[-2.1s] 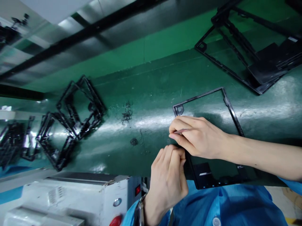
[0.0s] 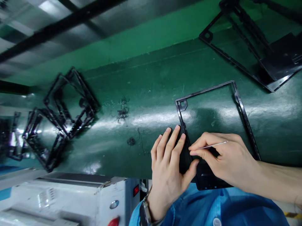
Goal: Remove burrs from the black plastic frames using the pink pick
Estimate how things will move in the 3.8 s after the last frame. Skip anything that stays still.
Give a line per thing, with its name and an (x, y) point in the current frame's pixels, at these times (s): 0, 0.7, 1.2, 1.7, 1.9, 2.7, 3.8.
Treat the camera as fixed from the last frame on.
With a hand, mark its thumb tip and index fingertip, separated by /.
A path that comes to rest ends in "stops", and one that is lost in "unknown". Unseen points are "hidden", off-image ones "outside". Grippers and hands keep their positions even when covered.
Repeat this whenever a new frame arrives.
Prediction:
pink pick: (210, 146) (210, 146) (225, 142) (169, 130) (169, 130) (172, 125) (182, 150)
black rectangular plastic frame: (218, 136) (218, 136) (216, 136) (216, 134) (216, 134) (218, 133) (219, 150)
left hand: (192, 157)/(186, 135) (192, 157)/(185, 136) (185, 153)/(182, 139) (184, 149)/(187, 152) (184, 151)/(188, 155) (184, 166)/(187, 172) (169, 178)/(176, 181)
right hand: (196, 146)/(194, 156) (195, 145)/(195, 156) (199, 139)/(192, 147) (183, 117)/(175, 122) (184, 117)/(176, 122) (182, 116)/(178, 118) (184, 142)/(185, 144)

